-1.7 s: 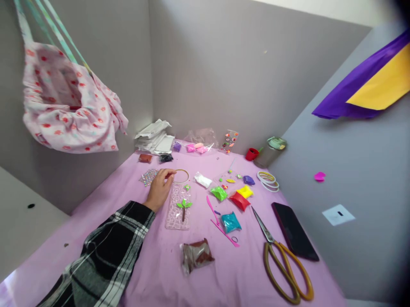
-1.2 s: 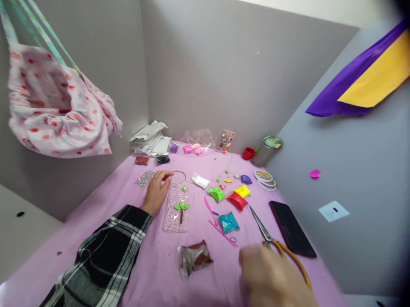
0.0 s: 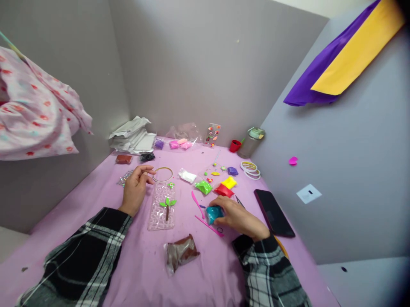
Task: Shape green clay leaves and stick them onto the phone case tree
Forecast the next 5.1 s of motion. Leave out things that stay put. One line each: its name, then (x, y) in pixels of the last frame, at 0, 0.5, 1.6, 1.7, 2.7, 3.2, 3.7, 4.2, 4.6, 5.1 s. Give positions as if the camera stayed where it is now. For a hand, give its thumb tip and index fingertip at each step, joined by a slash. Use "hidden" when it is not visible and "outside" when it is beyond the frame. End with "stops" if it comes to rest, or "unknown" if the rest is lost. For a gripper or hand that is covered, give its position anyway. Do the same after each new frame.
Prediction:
right hand: (217, 219)/(210, 207) (211, 205)/(209, 198) (213, 190)/(210, 195) (215, 191)/(210, 191) (210, 192)/(207, 194) (210, 192)/(207, 195) (204, 196)/(200, 197) (211, 195)/(207, 199) (213, 196)/(210, 203) (214, 192)/(208, 192)

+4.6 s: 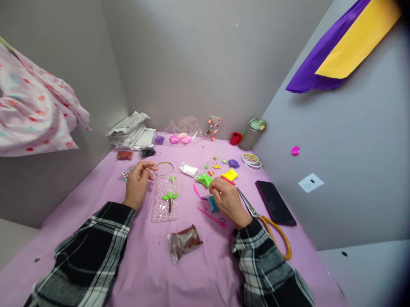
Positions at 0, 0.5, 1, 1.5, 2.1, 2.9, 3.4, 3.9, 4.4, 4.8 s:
green clay packet: (204, 180) (204, 180) (204, 180) (203, 179) (191, 184) (188, 187) stops
left hand: (149, 169)/(154, 166) (149, 169)/(154, 166) (150, 169)/(154, 166) (155, 171)/(160, 167) (181, 185)/(184, 186) (182, 186)/(181, 182) (179, 184)/(180, 185) stops
right hand: (214, 188)/(211, 195) (216, 184)/(210, 185) (221, 178)/(217, 179) (203, 183)/(204, 173) (191, 190)/(187, 181) stops

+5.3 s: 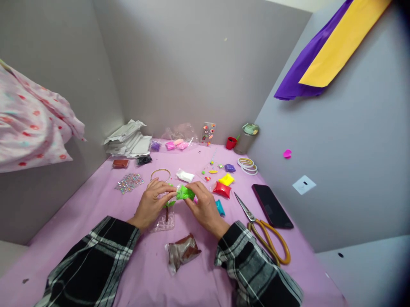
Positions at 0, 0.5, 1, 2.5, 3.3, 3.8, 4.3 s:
green clay packet: (185, 193) (184, 195) (185, 195) (185, 194) (195, 196) (196, 197) (198, 199)
left hand: (176, 192)/(178, 194) (175, 191)/(175, 197) (174, 190)/(172, 198) (176, 190)/(175, 195) (177, 191)/(175, 188) (180, 192)/(179, 196) (183, 198)/(181, 197)
right hand: (187, 196)/(183, 189) (186, 199)/(182, 191) (186, 198)/(183, 191) (185, 198)/(178, 185) (188, 196)/(182, 188) (182, 197)/(182, 199) (182, 196)/(181, 199)

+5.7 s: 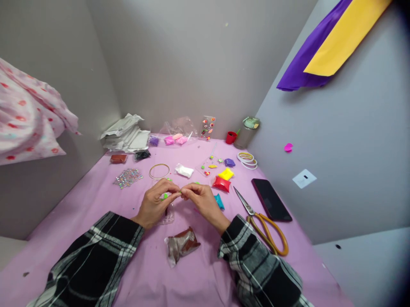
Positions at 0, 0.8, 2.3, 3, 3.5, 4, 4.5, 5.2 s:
small green clay piece: (181, 194) hidden hidden hidden hidden hidden hidden (173, 181)
left hand: (180, 192)/(180, 194) (174, 186)/(169, 201) (169, 177)/(169, 189) (175, 185)/(168, 188) (172, 180)/(171, 186) (176, 186)/(171, 184) (173, 181)/(171, 188) (171, 180)/(175, 178)

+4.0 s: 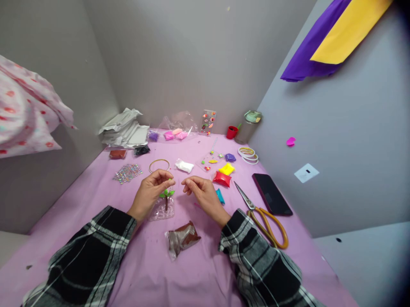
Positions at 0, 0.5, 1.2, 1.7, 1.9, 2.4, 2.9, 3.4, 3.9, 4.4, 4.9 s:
small green clay piece: hidden hidden (173, 176) (170, 178) hidden hidden hidden (180, 186) stops
left hand: (176, 180)/(171, 179) (173, 176)/(170, 183) (171, 175)/(175, 173) (170, 174)/(168, 184) (170, 174)/(170, 181) (170, 174)/(169, 182) (178, 183)/(175, 181) (179, 186)/(181, 186) stops
right hand: (186, 180)/(183, 188) (186, 180)/(183, 188) (186, 180)/(183, 188) (186, 180)/(183, 187) (186, 180)/(183, 187) (186, 179)/(183, 187) (182, 185)/(180, 189) stops

